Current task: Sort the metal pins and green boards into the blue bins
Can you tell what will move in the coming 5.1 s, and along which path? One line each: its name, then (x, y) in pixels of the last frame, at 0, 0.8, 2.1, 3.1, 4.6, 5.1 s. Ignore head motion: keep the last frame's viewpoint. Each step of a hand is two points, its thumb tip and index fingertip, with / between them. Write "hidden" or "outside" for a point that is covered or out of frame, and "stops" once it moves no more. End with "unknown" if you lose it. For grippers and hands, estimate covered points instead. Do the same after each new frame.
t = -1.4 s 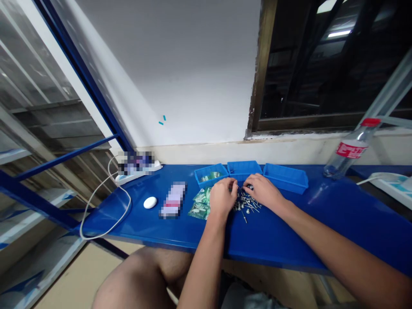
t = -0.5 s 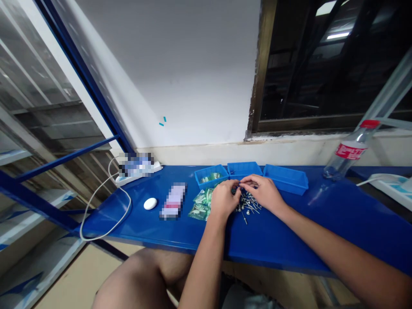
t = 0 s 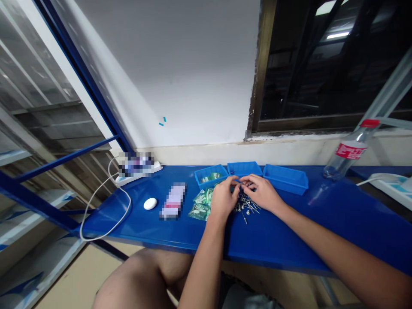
left hand: (238, 186)/(241, 177) (238, 188)/(241, 180) (240, 186)/(243, 184) (241, 186)/(244, 184) (243, 193)/(242, 190) (237, 191)/(241, 189)
right hand: (243, 186)/(239, 184) (242, 187)/(239, 182) (244, 186)/(239, 185) (244, 187)/(239, 185) (265, 173)/(269, 178) (244, 192)/(239, 190)

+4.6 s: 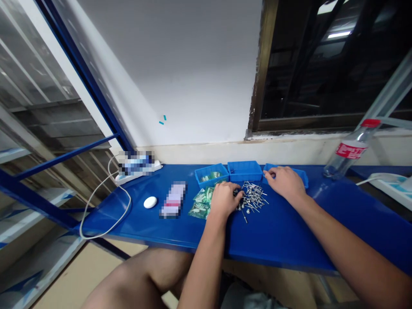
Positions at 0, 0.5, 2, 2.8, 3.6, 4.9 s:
left hand: (244, 192)/(242, 189) (237, 190)/(241, 188) (245, 182)/(248, 179) (246, 181)/(246, 179) (250, 180)/(240, 173) (241, 181)/(241, 169)
right hand: (266, 172)/(269, 177) (244, 191)/(239, 189) (251, 182)/(244, 178) (250, 180)/(250, 178) (249, 187)/(242, 172) (249, 183)/(246, 186)

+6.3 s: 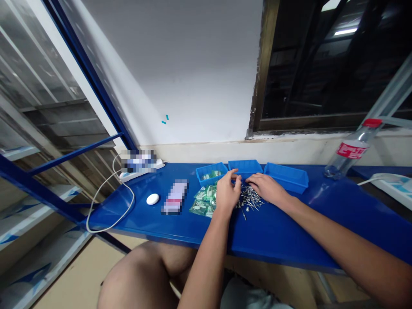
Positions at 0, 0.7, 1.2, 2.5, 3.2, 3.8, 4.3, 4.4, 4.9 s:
small metal pin: (245, 180) (244, 178) (246, 178) (244, 179) (248, 179) (244, 180) (246, 179) (246, 178) (249, 172)
left hand: (239, 178)/(241, 170) (240, 178)/(241, 170) (246, 186)/(251, 180) (243, 178)/(236, 177) (246, 181)/(241, 174) (244, 182)/(239, 169) (246, 181)/(243, 170) (244, 179)/(239, 168) (240, 175)/(235, 166)
right hand: (250, 184)/(243, 184) (250, 182)/(243, 181) (248, 180)/(246, 172) (248, 182)/(245, 181) (251, 184)/(245, 175) (247, 183)/(244, 182) (250, 179)/(249, 184) (249, 180)/(247, 185) (249, 176)/(246, 180)

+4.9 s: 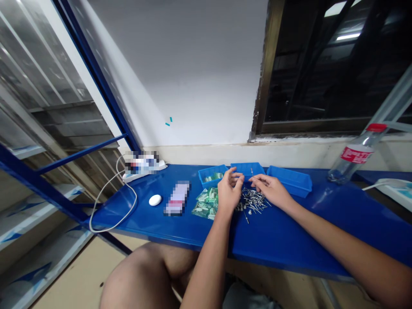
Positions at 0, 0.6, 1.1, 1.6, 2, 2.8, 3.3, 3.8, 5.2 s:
small metal pin: (252, 174) (260, 167) (261, 165) (251, 171) (247, 187) (247, 189) (249, 184) stops
left hand: (243, 178)/(238, 168) (251, 189)/(251, 186) (251, 194)/(251, 190) (250, 195)/(251, 192) (248, 194)/(250, 193) (244, 193)/(248, 191) (246, 188)/(249, 184) (248, 187)/(251, 187) (251, 186)/(251, 184)
right hand: (251, 179)/(249, 182) (261, 171)/(257, 174) (263, 170)/(258, 172) (255, 171)/(252, 179) (250, 188)/(247, 188) (251, 192)/(245, 191) (250, 185)/(250, 180) (252, 187)/(247, 185) (251, 188)/(247, 186)

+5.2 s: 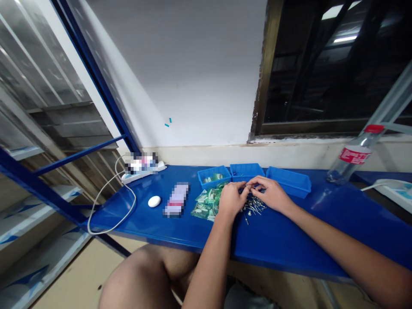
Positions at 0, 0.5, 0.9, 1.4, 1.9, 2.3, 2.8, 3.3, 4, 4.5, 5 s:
left hand: (251, 187)/(251, 185) (247, 192)/(249, 181) (245, 189)/(248, 181) (263, 203)/(256, 192) (252, 198)/(254, 195) (246, 195)/(251, 193) (245, 187)/(248, 183) (253, 187)/(249, 177) (247, 191)/(249, 176) (246, 185)/(246, 174) (250, 185)/(253, 183)
right hand: (251, 189)/(247, 187) (249, 188)/(248, 186) (251, 190)/(246, 187) (275, 175)/(273, 175) (267, 176)/(265, 176) (253, 187)/(249, 189) (252, 189)/(250, 189) (255, 187)/(250, 186) (251, 188)/(248, 188) (251, 188)/(246, 190) (251, 185)/(249, 185)

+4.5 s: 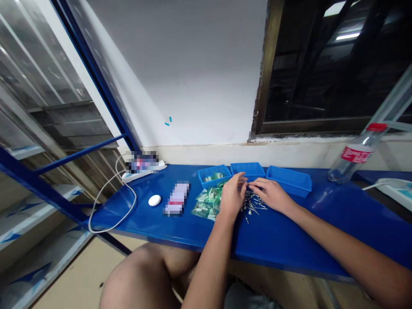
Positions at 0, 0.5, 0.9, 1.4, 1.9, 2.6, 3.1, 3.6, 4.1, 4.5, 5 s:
small metal pin: (247, 185) (250, 179) (254, 171) (252, 180) (250, 182) (248, 185) (248, 184) (249, 184) (250, 185) (250, 185) (248, 187)
left hand: (246, 184)/(247, 173) (250, 184)/(254, 182) (252, 193)/(250, 189) (248, 194)/(250, 192) (244, 189)/(247, 187) (246, 185)/(247, 179) (247, 188)/(248, 182) (246, 187)/(247, 180) (249, 186)/(249, 179) (253, 186)/(249, 175) (248, 191)/(249, 175)
right hand: (251, 187)/(246, 189) (251, 184)/(250, 184) (254, 173)/(253, 181) (252, 180)/(252, 187) (253, 181)/(253, 189) (252, 189)/(249, 185) (252, 188)/(248, 181) (253, 186)/(250, 185) (253, 191)/(249, 184) (254, 187)/(250, 185) (250, 188)/(250, 190)

